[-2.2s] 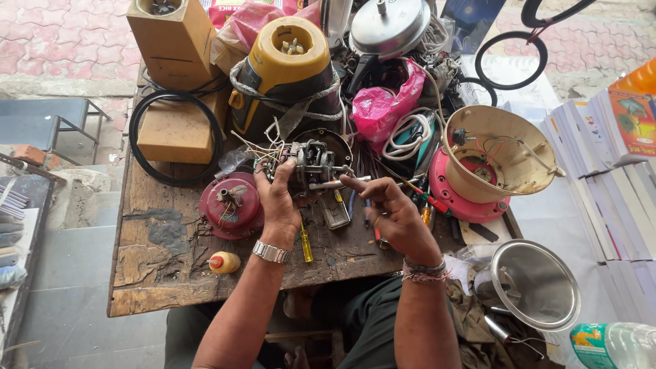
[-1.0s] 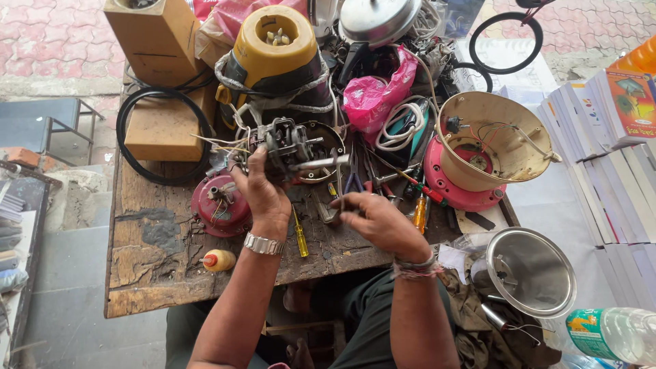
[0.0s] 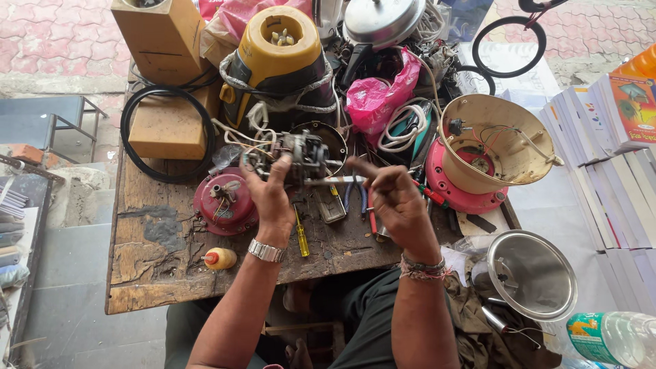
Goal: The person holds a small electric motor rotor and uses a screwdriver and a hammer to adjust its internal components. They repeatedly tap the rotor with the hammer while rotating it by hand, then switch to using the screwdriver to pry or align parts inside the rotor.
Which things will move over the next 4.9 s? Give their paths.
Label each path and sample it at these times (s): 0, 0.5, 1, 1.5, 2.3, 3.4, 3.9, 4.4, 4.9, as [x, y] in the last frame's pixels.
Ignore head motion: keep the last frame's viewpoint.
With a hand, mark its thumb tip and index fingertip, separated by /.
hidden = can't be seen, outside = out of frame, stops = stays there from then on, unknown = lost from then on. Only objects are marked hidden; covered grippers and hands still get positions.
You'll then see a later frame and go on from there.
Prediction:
steel T-handle socket wrench: [342, 179] [341, 167] [343, 171] [353, 196] [343, 187] [344, 175] [341, 187] [343, 187] [326, 206]
left hand: [283, 159]/[255, 143] [276, 152]/[249, 143] [281, 153]/[258, 140] [289, 161]/[258, 140] [281, 156]/[255, 140] [285, 154]/[256, 143] [283, 161]/[249, 139] [286, 156]/[250, 134] [291, 182]/[245, 123]
right hand: [372, 192]/[377, 184] [360, 213]/[362, 205] [344, 201]/[356, 181] [366, 170]/[377, 147] [350, 198]/[347, 164] [353, 204]/[351, 161] [350, 182]/[354, 189] [356, 177]/[350, 187] [336, 181]/[325, 203]

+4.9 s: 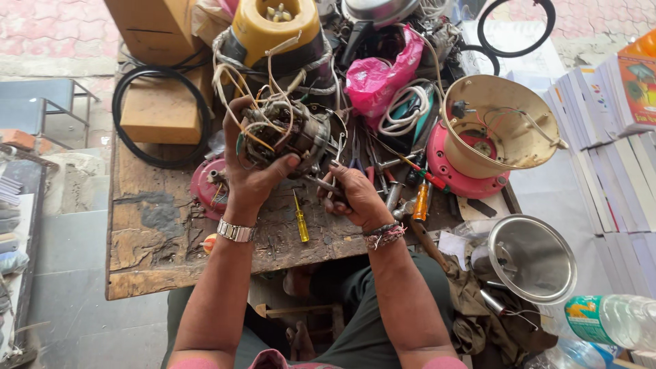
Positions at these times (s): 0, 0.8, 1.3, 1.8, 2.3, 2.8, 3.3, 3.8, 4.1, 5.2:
small electric motor with loose wires: [289, 136] [308, 148] [298, 150] [304, 149] [315, 160] [299, 158] [312, 148] [305, 147] [300, 147] [256, 175]
steel T-handle socket wrench: [328, 187] [359, 151] [350, 148] [354, 150] [364, 159] [390, 177] [388, 169] stops
left hand: [293, 161]/[246, 101] [290, 155]/[262, 111] [284, 156]/[255, 116] [289, 155]/[261, 118] [311, 172]/[268, 128] [287, 161]/[261, 134] [315, 165]/[266, 117] [310, 171]/[267, 114] [307, 169]/[253, 102] [241, 173]/[232, 149]
right hand: [337, 161]/[326, 184] [369, 159]/[368, 145] [365, 160]/[356, 137] [356, 166]/[361, 143] [390, 151]/[367, 157] [407, 177]/[408, 170] [340, 179]/[350, 136] [334, 179]/[351, 138] [339, 176]/[340, 141] [317, 203]/[330, 177]

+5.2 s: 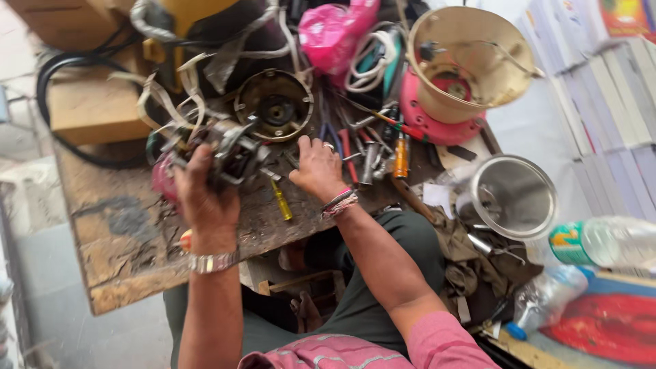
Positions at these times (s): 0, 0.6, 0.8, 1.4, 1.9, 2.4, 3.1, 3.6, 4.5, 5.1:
small electric motor with loose wires: [223, 152] [206, 170] [191, 170] [209, 135] [288, 134] [281, 134] [293, 145] [287, 157] [277, 150] [277, 150]
round dark motor housing cover: [274, 106] [274, 106] [274, 106] [273, 121] [305, 171] [302, 159] [289, 175] stops
red-handled pliers: [351, 141] [351, 141] [351, 141] [351, 141] [351, 141] [351, 141] [351, 141] [351, 141] [318, 143] [343, 103]
small rectangular metal box: [303, 164] [420, 150] [417, 162] [430, 164] stops
left hand: [205, 152]/[191, 128] [185, 174]/[157, 142] [173, 176]/[139, 146] [226, 149]/[151, 109] [312, 146]/[247, 100] [303, 151]/[244, 106] [312, 161]/[256, 121] [309, 171]/[258, 134] [304, 165]/[248, 122] [303, 157]/[246, 122]
right hand: [297, 171]/[306, 141] [409, 162]/[425, 142] [406, 174]/[420, 155] [306, 155]/[302, 150] [329, 183]/[326, 177] [324, 178]/[321, 168] [346, 143]/[350, 133] [361, 153]/[365, 145] [333, 149]/[348, 130] [356, 111]/[364, 115]

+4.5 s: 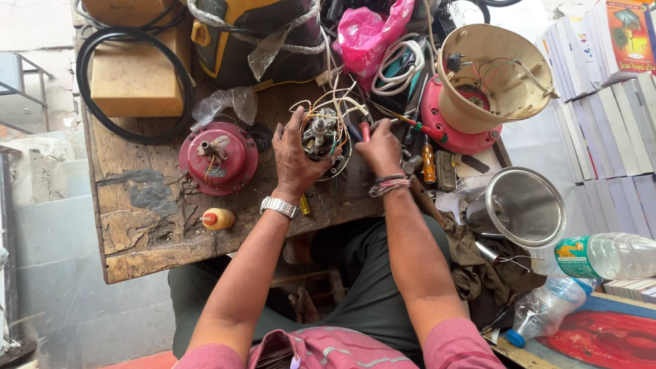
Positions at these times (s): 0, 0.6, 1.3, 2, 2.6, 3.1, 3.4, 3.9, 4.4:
small electric motor with loose wires: [321, 135] [322, 135] [316, 140] [304, 140] [308, 136] [318, 148] stops
red-handled pliers: [367, 129] [397, 95] [361, 155] [312, 148] [326, 139] [340, 139] [356, 128] [425, 160] [382, 161]
left hand: [341, 152]/[301, 107] [342, 145]/[300, 107] [328, 143]/[314, 111] [322, 138]/[304, 105] [321, 137]/[308, 104] [321, 145]/[321, 120] [318, 148]/[315, 114] [320, 144]/[314, 120] [321, 143]/[315, 124]
right hand: [361, 144]/[376, 129] [390, 111]/[395, 115] [389, 189]/[381, 162] [345, 189]/[343, 156] [345, 178]/[343, 156] [364, 170]/[355, 147] [382, 163]/[365, 137] [416, 186]/[425, 168] [425, 161]/[431, 157]

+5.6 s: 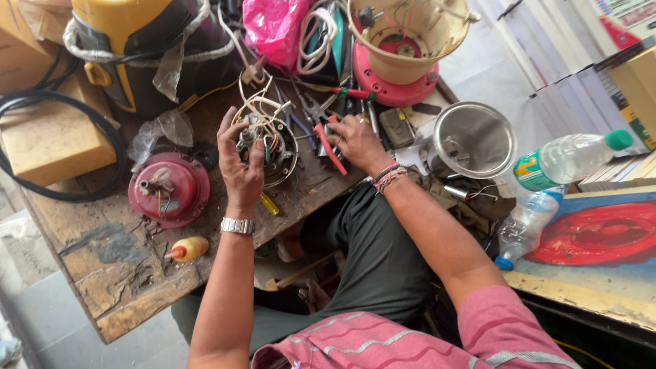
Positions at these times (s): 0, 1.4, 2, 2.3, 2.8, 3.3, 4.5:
small electric motor with loose wires: [258, 142] [254, 157] [257, 143] [256, 142] [259, 144] [257, 146] [253, 145]
black-handled screwdriver: [352, 107] [266, 69] [235, 55] [235, 56] [214, 80] [221, 72] [203, 60]
right hand: [329, 135]/[332, 126] [227, 92]/[219, 12] [219, 82]/[175, 29] [216, 85]/[182, 40] [139, 25]/[141, 38] [153, 17]/[167, 38] [116, 46]/[132, 10]

